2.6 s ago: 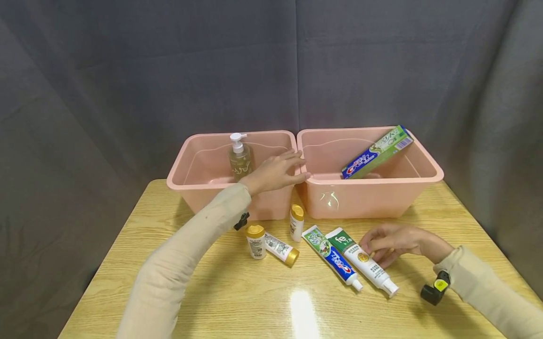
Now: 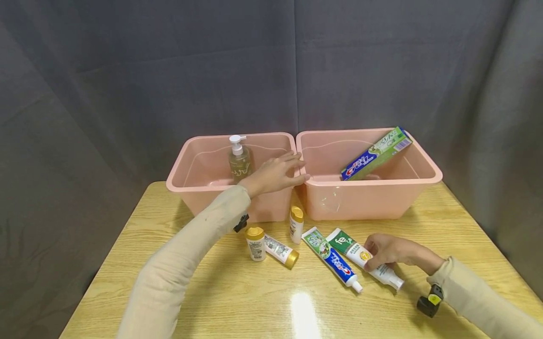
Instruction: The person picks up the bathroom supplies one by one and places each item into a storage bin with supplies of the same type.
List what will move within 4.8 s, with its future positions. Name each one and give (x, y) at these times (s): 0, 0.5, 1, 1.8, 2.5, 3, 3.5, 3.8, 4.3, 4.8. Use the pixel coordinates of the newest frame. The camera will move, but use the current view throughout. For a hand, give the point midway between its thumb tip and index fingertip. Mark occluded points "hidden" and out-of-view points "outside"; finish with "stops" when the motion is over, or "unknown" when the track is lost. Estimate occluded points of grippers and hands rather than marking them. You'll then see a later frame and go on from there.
white and green toothpaste tube: (362, 258) (363, 257) (363, 253) (365, 250) (364, 247) (366, 243) (365, 239) (366, 237) (366, 234) (368, 232)
right hand: (363, 257) (361, 254) (361, 251) (360, 246) (361, 242) (364, 238) (365, 235) (366, 233) stops

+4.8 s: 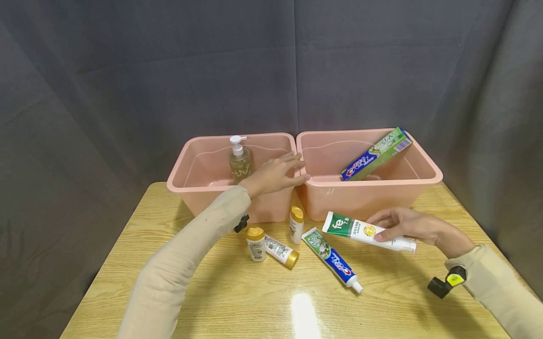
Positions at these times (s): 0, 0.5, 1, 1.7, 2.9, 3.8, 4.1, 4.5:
white and green toothpaste tube: (368, 233) (369, 230) (370, 227) (370, 226) (372, 219) (368, 207) (367, 199) (366, 192)
right hand: (367, 229) (368, 226) (369, 223) (370, 221) (372, 215) (369, 202) (368, 195) (367, 188)

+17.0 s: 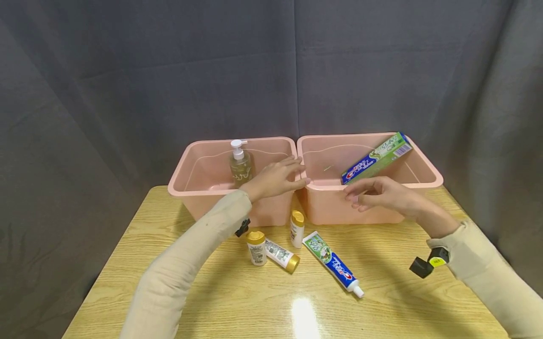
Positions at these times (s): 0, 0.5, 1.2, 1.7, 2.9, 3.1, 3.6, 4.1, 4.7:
right hand: (347, 195) (344, 205) (343, 218) (346, 225) (337, 247) (335, 249) (332, 254) (333, 260) (337, 260)

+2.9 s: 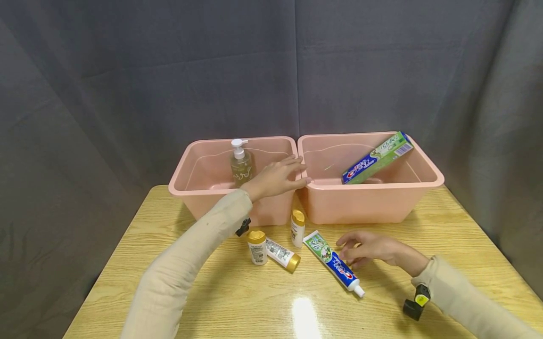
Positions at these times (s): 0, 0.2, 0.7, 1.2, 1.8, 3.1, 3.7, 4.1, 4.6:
blue and green Crest toothpaste tube: (333, 263) (333, 263) (333, 263) (334, 263) (337, 259) (341, 251) (343, 242) (345, 238) (348, 234)
right hand: (337, 247) (336, 248) (333, 254) (334, 259) (338, 259) (340, 250) (344, 242) (346, 237) (349, 232)

